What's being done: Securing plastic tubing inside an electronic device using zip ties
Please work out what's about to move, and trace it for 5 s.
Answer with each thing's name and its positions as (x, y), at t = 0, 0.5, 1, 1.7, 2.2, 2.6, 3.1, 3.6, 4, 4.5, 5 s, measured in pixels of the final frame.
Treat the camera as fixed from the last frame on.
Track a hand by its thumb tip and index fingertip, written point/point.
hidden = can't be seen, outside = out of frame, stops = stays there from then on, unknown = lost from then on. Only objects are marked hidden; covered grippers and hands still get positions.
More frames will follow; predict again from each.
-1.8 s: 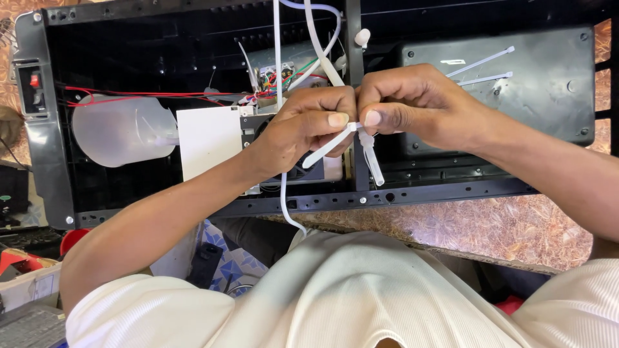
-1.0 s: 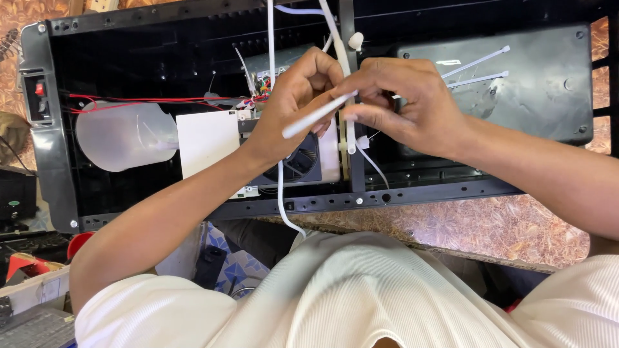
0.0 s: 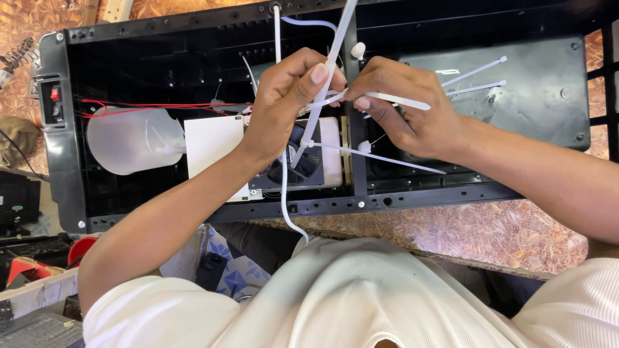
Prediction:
translucent plastic tube: (327, 77) (326, 76) (309, 73) (278, 73) (283, 76) (291, 77) (289, 81) (286, 104) (288, 111) (286, 71) (272, 61)
white zip tie: (375, 96) (397, 90) (389, 92) (364, 83) (379, 60) (387, 47) (376, 85) (374, 91) (350, 104) (368, 101) (374, 75)
left hand: (323, 69)/(341, 86) (322, 73)/(339, 79) (341, 86)/(321, 92) (321, 71)/(294, 79) (319, 65)/(290, 67) (279, 44)/(307, 43) (282, 44)/(309, 50) (295, 47)/(296, 62) (296, 47)/(308, 62) (320, 62)/(319, 53) (290, 49)/(311, 60)
right hand: (361, 99)/(348, 97) (374, 79)/(361, 75) (377, 92)/(353, 83) (388, 87)/(375, 92) (409, 56)/(399, 58) (407, 45)/(389, 38) (393, 72)/(356, 84) (376, 88)/(351, 92) (391, 103)/(351, 113) (384, 99)/(354, 103) (395, 47)/(381, 55)

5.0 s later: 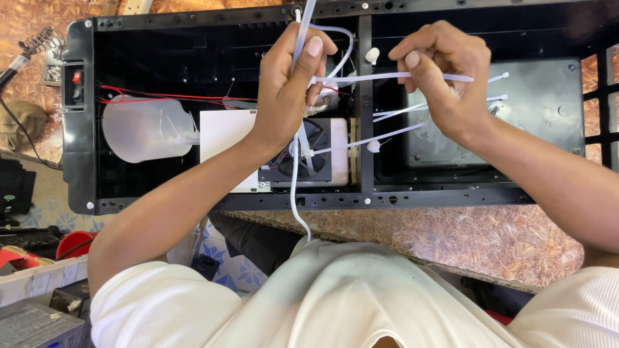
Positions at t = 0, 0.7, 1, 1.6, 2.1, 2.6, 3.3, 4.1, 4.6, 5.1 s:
translucent plastic tube: (298, 54) (322, 61) (329, 93) (336, 100) (342, 102) (343, 97) (363, 81) (365, 83) (361, 83) (348, 84)
white zip tie: (389, 75) (342, 99) (352, 97) (351, 102) (355, 106) (347, 103) (381, 59) (362, 86) (361, 87) (375, 94)
left hand: (317, 43)/(333, 56) (334, 64)/(350, 82) (331, 63)/(349, 85) (343, 68)/(363, 80) (346, 72)/(365, 81) (344, 70)/(363, 81) (368, 108)/(355, 122) (369, 101)/(359, 95) (371, 103)/(359, 92) (363, 93)/(353, 87)
right hand: (411, 49)/(396, 58) (351, 107)/(347, 99) (373, 104)/(360, 97) (355, 104)/(358, 104) (361, 107)/(362, 111) (353, 103)/(349, 104) (387, 58)/(390, 70) (372, 83)/(365, 88) (368, 84)/(363, 84) (369, 93)/(366, 98)

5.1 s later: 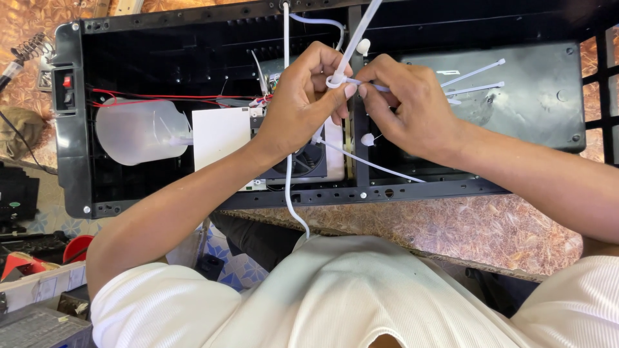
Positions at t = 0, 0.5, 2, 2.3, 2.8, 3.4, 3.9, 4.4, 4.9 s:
translucent plastic tube: (339, 75) (339, 80) (355, 68) (355, 69) (355, 74) (354, 75) (354, 72) stops
white zip tie: (368, 85) (362, 85) (363, 61) (361, 64) stops
left hand: (355, 84)/(345, 79) (353, 89)/(343, 85) (356, 85)/(348, 58) (358, 86)/(348, 59) (358, 87)/(350, 50) stops
right hand: (362, 84)/(359, 90) (373, 86)/(369, 91) (367, 58)/(358, 59) (361, 64)/(354, 65) (360, 71)/(356, 71) (356, 82)/(353, 76) (356, 77)/(354, 72) (364, 67)/(355, 69) (365, 68)/(356, 70)

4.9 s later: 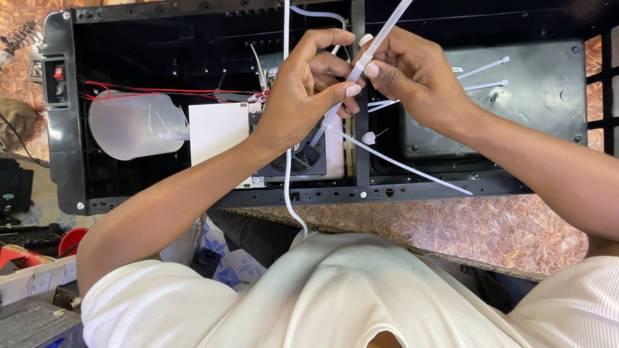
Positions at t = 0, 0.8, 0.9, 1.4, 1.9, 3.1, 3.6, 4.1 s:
translucent plastic tube: (360, 68) (360, 64) (360, 65) (358, 68) (358, 70) (334, 65) (334, 66) (323, 61)
white zip tie: (362, 66) (364, 58) (365, 57) (363, 63) (362, 67) (360, 70) (364, 68) (374, 58)
left hand: (360, 86)/(352, 43) (354, 76)/(354, 49) (354, 75)/(356, 66) (353, 78)/(355, 75) (352, 80)/(355, 76) (353, 72)/(344, 76) (355, 73)/(339, 76) (343, 59)/(330, 66)
right hand: (368, 66)/(359, 67) (371, 61)/(362, 56) (372, 57)/(363, 52) (368, 63)/(360, 63) (367, 70)/(357, 70) (371, 67)/(376, 72) (375, 64)/(378, 68) (386, 55)/(405, 76)

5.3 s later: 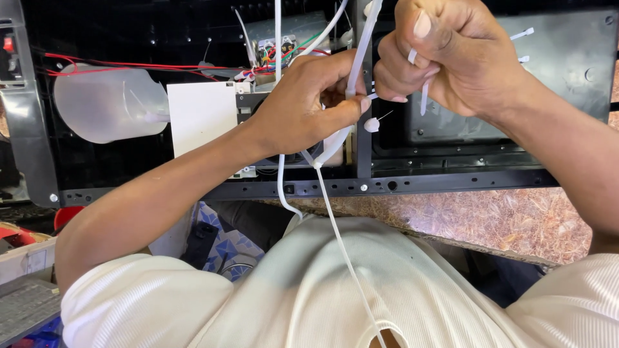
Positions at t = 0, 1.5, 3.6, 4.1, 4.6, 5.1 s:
translucent plastic tube: (352, 85) (359, 42) (329, 12) (358, 36) stops
white zip tie: (412, 58) (382, 47) outside (404, 32) (409, 37) (404, 43)
left hand: (364, 103)/(352, 104) (357, 49)/(370, 47) (335, 25)/(331, 5) (363, 62)/(362, 29) (345, 37)/(362, 28) (352, 47)/(359, 38)
right hand: (415, 28)/(427, 60) (390, 87)/(402, 88) outside/(410, 3) (371, 32)/(376, 34) (370, 34)/(376, 33) (370, 37)/(379, 40)

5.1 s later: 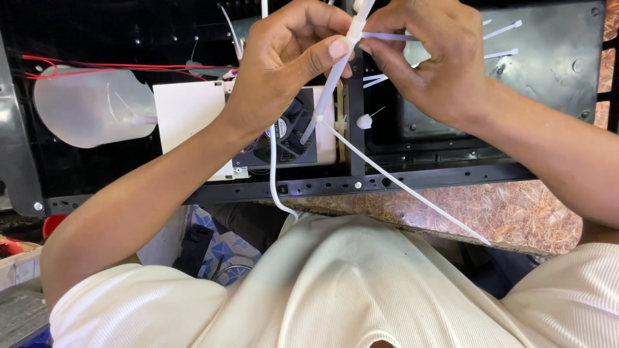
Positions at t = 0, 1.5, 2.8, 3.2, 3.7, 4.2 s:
translucent plastic tube: (354, 33) (348, 39) (357, 35) (360, 35) (370, 52) (379, 73)
white zip tie: (397, 38) (396, 46) (404, 45) (405, 46) (405, 46) (420, 72)
left hand: (344, 44)/(351, 33) (342, 50)/(342, 54) (349, 50)/(349, 51) (351, 51)/(357, 48) (363, 66)/(353, 62) (373, 91)/(357, 79)
right hand: (361, 33)/(370, 36) (357, 37)/(369, 42) (356, 43)/(367, 38) (356, 45)/(369, 41) (364, 44)/(369, 46) (369, 66)/(372, 60)

